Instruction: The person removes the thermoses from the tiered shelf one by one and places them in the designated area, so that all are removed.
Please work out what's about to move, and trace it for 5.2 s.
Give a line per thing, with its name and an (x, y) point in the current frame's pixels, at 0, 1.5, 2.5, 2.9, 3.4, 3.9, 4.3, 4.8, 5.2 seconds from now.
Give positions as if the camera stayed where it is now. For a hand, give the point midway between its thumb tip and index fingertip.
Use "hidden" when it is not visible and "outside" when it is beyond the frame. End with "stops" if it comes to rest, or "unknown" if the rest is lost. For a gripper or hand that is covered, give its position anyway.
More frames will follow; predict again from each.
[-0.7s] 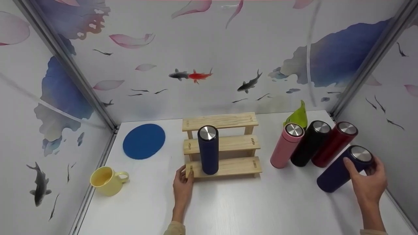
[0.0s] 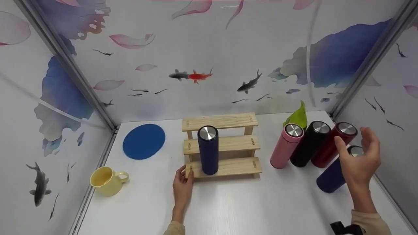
dark blue thermos with silver lid: (208, 150) (208, 150) (208, 150) (208, 150) (210, 151) (214, 152) (221, 153) (233, 155) (244, 157)
right hand: (352, 134) (262, 121) (217, 133) (209, 137) (210, 140) (217, 141) (224, 142) (238, 144) (249, 144)

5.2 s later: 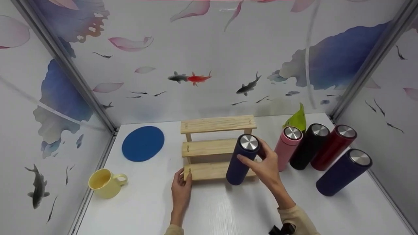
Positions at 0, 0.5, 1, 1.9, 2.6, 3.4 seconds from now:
dark blue thermos with silver lid: (242, 159) (255, 161) (268, 165) (294, 167) (305, 168) (312, 167)
right hand: (247, 147) (261, 150) (275, 153) (302, 153) (314, 155) (320, 154)

